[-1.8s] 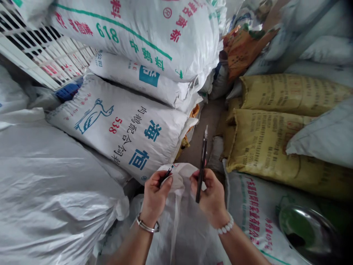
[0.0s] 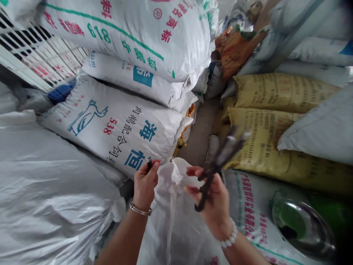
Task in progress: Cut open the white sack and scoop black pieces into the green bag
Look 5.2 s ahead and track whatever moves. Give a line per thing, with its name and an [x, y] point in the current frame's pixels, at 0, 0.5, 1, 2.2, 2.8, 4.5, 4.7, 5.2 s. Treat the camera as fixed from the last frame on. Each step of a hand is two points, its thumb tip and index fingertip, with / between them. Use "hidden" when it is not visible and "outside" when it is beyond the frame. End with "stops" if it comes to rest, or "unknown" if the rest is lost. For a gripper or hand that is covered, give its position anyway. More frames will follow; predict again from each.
black scissors: [216, 163] [203, 152] [199, 152] [185, 193] [177, 186] [226, 184] [214, 177] [181, 158]
white sack with red logo: [176, 221] [172, 218] [173, 215] [174, 217] [172, 218] [175, 210] [178, 207] [178, 213]
black USB cable: [149, 165] [160, 164] [162, 168] [148, 184] [149, 177] [152, 193] [156, 189] [165, 192]
left hand: [159, 162]/[159, 162] [167, 163]/[168, 163] [170, 165]/[170, 166] [156, 180]/[161, 180] [161, 174]/[162, 177] [161, 185]/[167, 177] [163, 180]/[168, 175] [170, 180]/[175, 178]
right hand: [186, 185]/[196, 176] [183, 169]/[185, 166] [181, 172]/[182, 168] [168, 203]/[171, 187] [185, 204]/[191, 194] [214, 200]/[227, 201] unknown

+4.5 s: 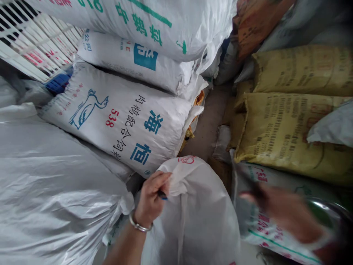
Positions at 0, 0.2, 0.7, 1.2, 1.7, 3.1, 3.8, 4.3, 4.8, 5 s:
black scissors: [251, 185] [236, 178] [196, 156] [230, 168] [207, 163] [193, 208] [180, 191] [177, 186] [181, 192] [181, 190]
white sack with red logo: [190, 217] [194, 214] [195, 223] [194, 220] [197, 226] [194, 222] [183, 215] stops
black USB cable: [162, 195] [166, 190] [177, 194] [205, 208] [171, 174] [151, 181] stops
left hand: [172, 185]/[179, 178] [174, 180]/[180, 175] [182, 181]/[189, 178] [195, 203]/[201, 198] [180, 173]/[182, 182] [164, 172]/[164, 174] [163, 174]/[164, 177] [164, 175]/[165, 178] [163, 172]/[166, 176] [162, 172]/[164, 176]

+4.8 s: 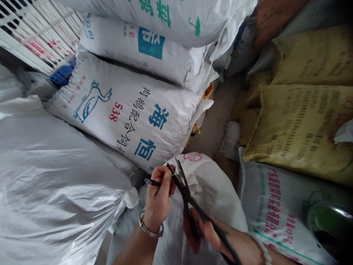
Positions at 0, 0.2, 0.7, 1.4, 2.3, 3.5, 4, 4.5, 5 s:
black scissors: [187, 194] [187, 192] [232, 169] [191, 160] [218, 169] [247, 166] [248, 165] [213, 187] [252, 172]
white sack with red logo: [193, 217] [191, 218] [190, 215] [191, 228] [199, 229] [202, 228] [202, 225] [201, 224] [206, 228]
black USB cable: [153, 183] [153, 182] [129, 182] [174, 185] [186, 196] [187, 203] [184, 194] [198, 201] [178, 200]
left hand: [168, 172]/[170, 175] [167, 171]/[169, 175] [147, 167]/[149, 167] [183, 176]/[186, 174] [197, 187]/[204, 187] [203, 190]/[206, 193] [197, 184]/[198, 181] [191, 192]/[197, 192] [176, 192]/[181, 192]
right hand: [204, 223]/[197, 240] [205, 223]/[204, 241] [217, 201]/[215, 199] [191, 178]/[192, 172] [207, 190]/[208, 186] [211, 187]/[215, 183] [213, 189]/[215, 182] [204, 198]/[203, 191] [214, 194]/[216, 187]

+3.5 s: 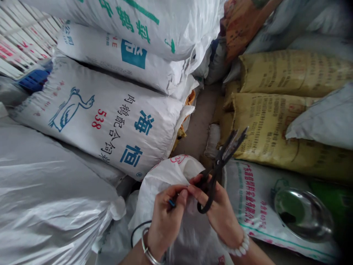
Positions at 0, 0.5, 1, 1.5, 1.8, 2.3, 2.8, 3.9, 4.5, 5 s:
black scissors: [218, 163] [220, 162] [194, 186] [223, 168] [221, 173] [222, 165] [227, 156] [207, 148] [209, 153] [211, 156]
white sack with red logo: [185, 225] [185, 221] [184, 221] [187, 224] [189, 226] [192, 221] [183, 209] [178, 205] [175, 211] [174, 232]
black USB cable: [172, 203] [169, 196] [181, 200] [162, 201] [177, 194] [173, 187] [171, 172] [141, 174] outside outside
left hand: [185, 189]/[189, 191] [180, 184]/[181, 181] [175, 192]/[181, 192] [160, 194]/[166, 193] [178, 187]/[182, 185] [180, 183]/[182, 179] [179, 170]/[175, 169] [158, 168]/[156, 169] [183, 245]/[183, 221] outside/[179, 242]
right hand: [191, 185]/[195, 182] [193, 187]/[196, 181] [187, 197]/[186, 190] [194, 191]/[196, 185] [198, 193]/[197, 186] [197, 186]/[195, 174] [201, 173]/[200, 167] [188, 163]/[186, 159] unknown

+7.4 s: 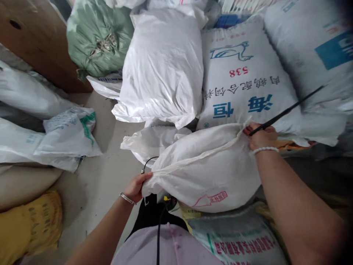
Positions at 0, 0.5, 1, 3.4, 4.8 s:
black scissors: [270, 122] [145, 175] [162, 194] hidden [136, 181]
white sack with red logo: [207, 168] [213, 172] [205, 179] [188, 164] [190, 168]
black USB cable: [143, 170] [137, 181] [130, 194] [89, 184] [129, 201]
left hand: [153, 174]/[155, 179] [143, 187]/[140, 188] [136, 191]/[143, 197] [94, 183]/[95, 185] [136, 197]/[140, 199]
right hand: [251, 124]/[253, 124] [164, 178]/[159, 164] [161, 193]/[160, 189] unknown

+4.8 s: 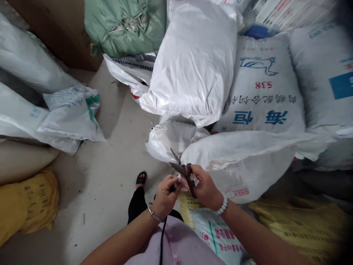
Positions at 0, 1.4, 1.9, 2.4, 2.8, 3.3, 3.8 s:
black scissors: [184, 171] [168, 191] [173, 185] [211, 149] [177, 185] [171, 191] [172, 191]
white sack with red logo: [240, 165] [239, 158] [239, 155] [239, 155] [239, 156] [239, 156] [237, 153]
black USB cable: [174, 188] [177, 168] [179, 166] [177, 177] [177, 166] [186, 183] [190, 186]
left hand: [182, 185]/[183, 187] [186, 180]/[184, 185] [188, 175]/[188, 180] [183, 178]/[185, 178] [187, 180]/[186, 182] [187, 183]/[187, 186] [187, 182]/[188, 185]
right hand: [186, 178]/[186, 177] [186, 174]/[185, 178] [191, 173]/[190, 177] [205, 158]/[205, 156] [193, 176]/[192, 178] [191, 174]/[188, 177] [192, 173]/[191, 180]

